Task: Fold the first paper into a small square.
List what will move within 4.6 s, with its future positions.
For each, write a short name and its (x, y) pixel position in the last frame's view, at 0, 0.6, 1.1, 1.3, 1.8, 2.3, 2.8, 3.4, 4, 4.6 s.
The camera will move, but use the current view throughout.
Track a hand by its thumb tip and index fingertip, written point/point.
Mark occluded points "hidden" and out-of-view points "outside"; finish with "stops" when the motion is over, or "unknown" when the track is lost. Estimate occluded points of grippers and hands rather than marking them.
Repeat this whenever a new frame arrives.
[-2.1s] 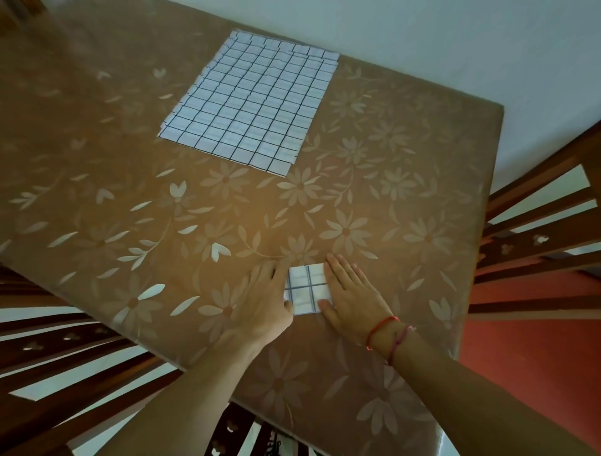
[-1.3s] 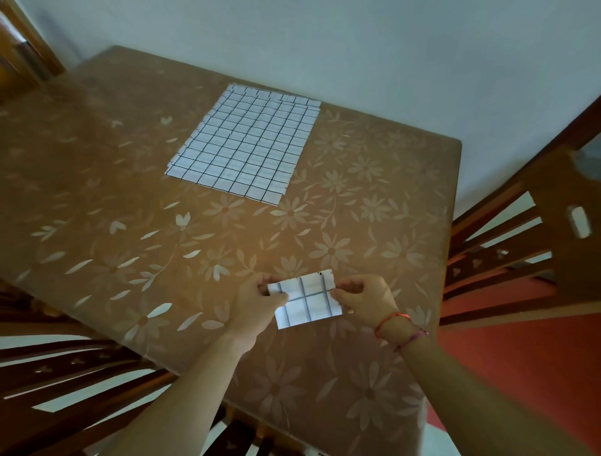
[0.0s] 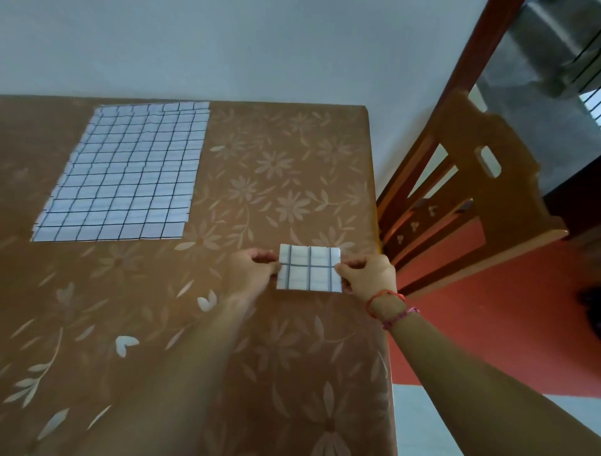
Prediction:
left hand: (280, 265)/(278, 257) (277, 256)/(277, 250) (270, 247)/(270, 246) (280, 260)/(284, 241) (275, 270)/(277, 248) (277, 268)/(280, 243) (255, 252)/(263, 250) (264, 257)/(273, 255) (262, 256)/(273, 253) (252, 251)/(262, 251)
right hand: (337, 266)/(337, 269) (332, 259)/(330, 260) (335, 250)/(333, 250) (297, 259)/(295, 242) (284, 269)/(289, 246) (308, 272)/(318, 240) (345, 239)/(337, 254) (337, 236)/(322, 255) (336, 246)/(323, 257) (333, 246)/(324, 262)

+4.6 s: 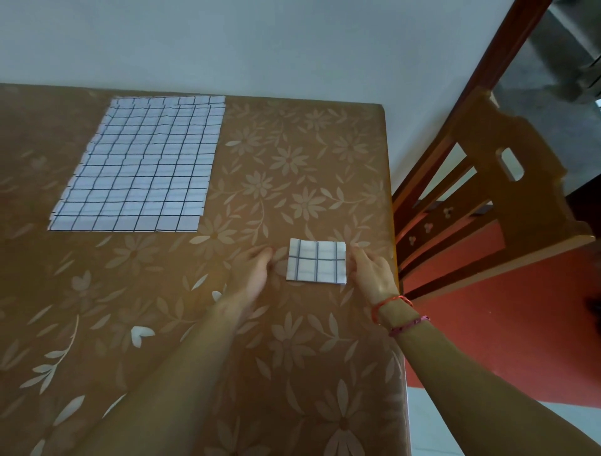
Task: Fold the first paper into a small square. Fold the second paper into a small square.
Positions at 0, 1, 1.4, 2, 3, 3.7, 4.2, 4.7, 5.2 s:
white checked paper sheet: (144, 160) (144, 160) (144, 160) (144, 160) (148, 179) (155, 207) (145, 284) (177, 305) (152, 382)
left hand: (269, 246)/(279, 247) (127, 432)/(109, 336) (91, 379)/(58, 322) (142, 249)/(128, 231) (166, 218)/(164, 219) (126, 273)/(127, 258) (124, 358)/(131, 346) outside outside
right hand: (351, 245)/(341, 260) (245, 351)/(252, 277) (197, 339)/(202, 278) (183, 241)/(188, 215) (191, 217)/(191, 204) (193, 225)/(194, 222) (194, 358)/(193, 314) (346, 320)/(345, 307) (313, 379)/(319, 365)

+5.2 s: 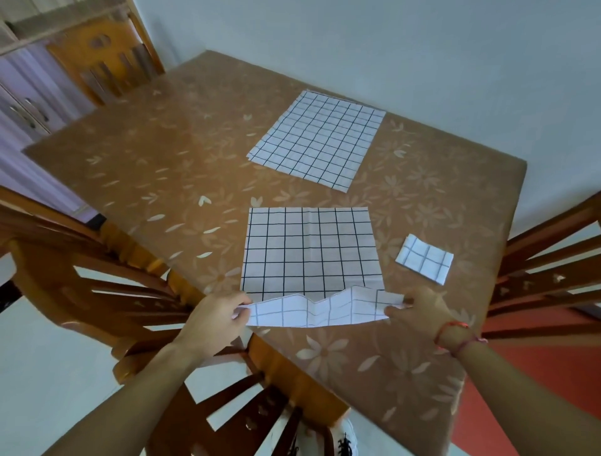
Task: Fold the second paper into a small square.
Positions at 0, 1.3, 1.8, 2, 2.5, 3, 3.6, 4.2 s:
white checked paper sheet: (313, 271) (311, 242) stops
left hand: (246, 308)/(250, 306) (308, 310)/(303, 291) (311, 296)/(304, 274) (308, 301)/(304, 276) (261, 299)/(252, 282) (263, 303)/(252, 283) (260, 301)/(250, 280) (260, 296)/(259, 278)
right hand: (416, 319)/(417, 317) (363, 216)/(363, 218) (326, 271)/(325, 251) (306, 302)/(306, 278) (299, 302)/(304, 281) (264, 303)/(263, 280) (326, 299)/(334, 273) (358, 291)/(367, 270)

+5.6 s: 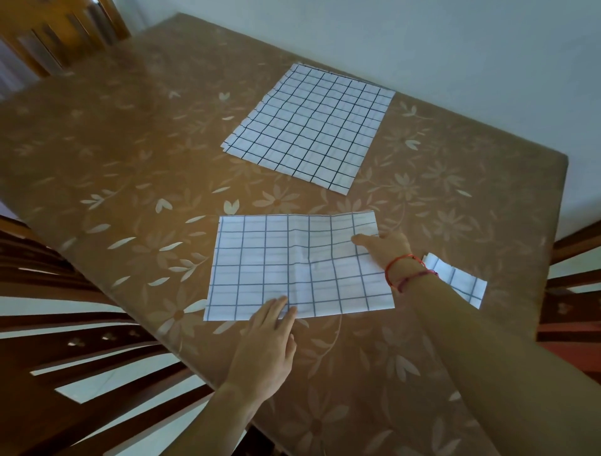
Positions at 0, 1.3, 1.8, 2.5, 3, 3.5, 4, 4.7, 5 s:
white checked paper sheet: (299, 266) (338, 313) (340, 319) (342, 325) (338, 316) stops
left hand: (293, 337)/(296, 308) (280, 365)/(302, 321) unknown
right hand: (352, 235)/(358, 241) (356, 411)/(363, 393) unknown

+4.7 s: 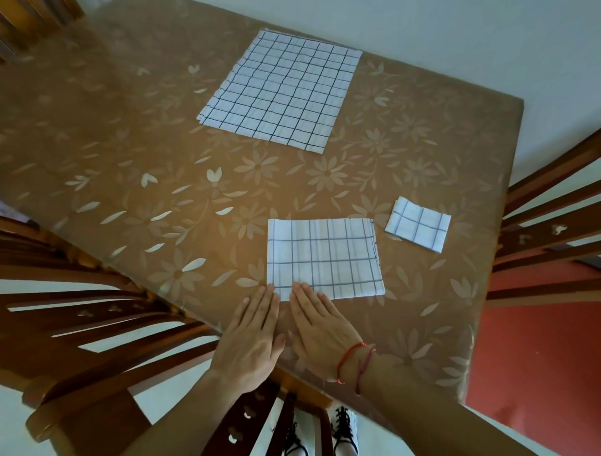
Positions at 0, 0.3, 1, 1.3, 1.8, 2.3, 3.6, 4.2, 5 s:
white checked paper sheet: (324, 259) (324, 259) (324, 259) (324, 259) (324, 259) (324, 257) (327, 278) (322, 280) (318, 261)
left hand: (285, 327)/(272, 296) (279, 329)/(271, 295) (290, 302)/(287, 280) (302, 322)/(302, 298) (303, 314)/(305, 293) (303, 313)/(304, 289) (284, 337)/(294, 290) (285, 326)/(287, 304) (282, 284)/(273, 262)
right hand: (291, 328)/(298, 295) (314, 325)/(325, 293) (362, 323)/(374, 286) (363, 310)/(368, 289) (366, 240)/(372, 254) (359, 238)/(361, 243) (382, 317)/(383, 292) (376, 313)/(369, 302) (352, 258)/(362, 264)

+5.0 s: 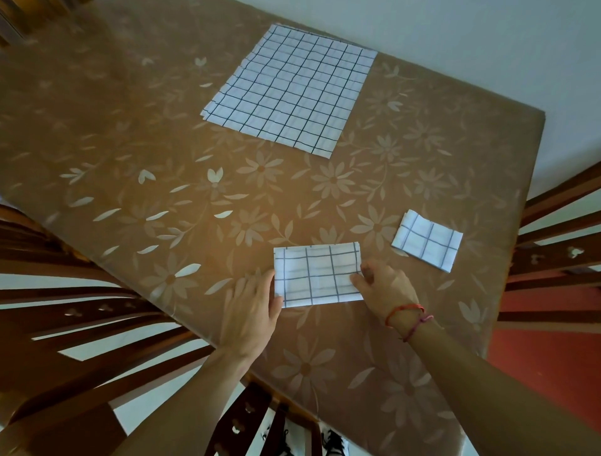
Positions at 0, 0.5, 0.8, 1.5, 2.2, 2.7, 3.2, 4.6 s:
white checked paper sheet: (318, 275) (319, 272) (320, 272) (319, 272) (319, 272) (319, 272) (320, 272) (325, 295)
left hand: (279, 297)/(271, 273) (277, 284)/(279, 261) (275, 285)/(276, 257) (280, 288)/(275, 256) (278, 285)/(275, 254) (278, 285)/(276, 256) (278, 285)/(276, 255) (303, 331)/(304, 316)
right hand: (355, 273)/(365, 280) (355, 269)/(365, 276) (352, 264)/(364, 252) (282, 281)/(286, 251) (342, 284)/(353, 246) (334, 263)/(334, 235) (328, 259)/(345, 256) (374, 327)/(361, 301)

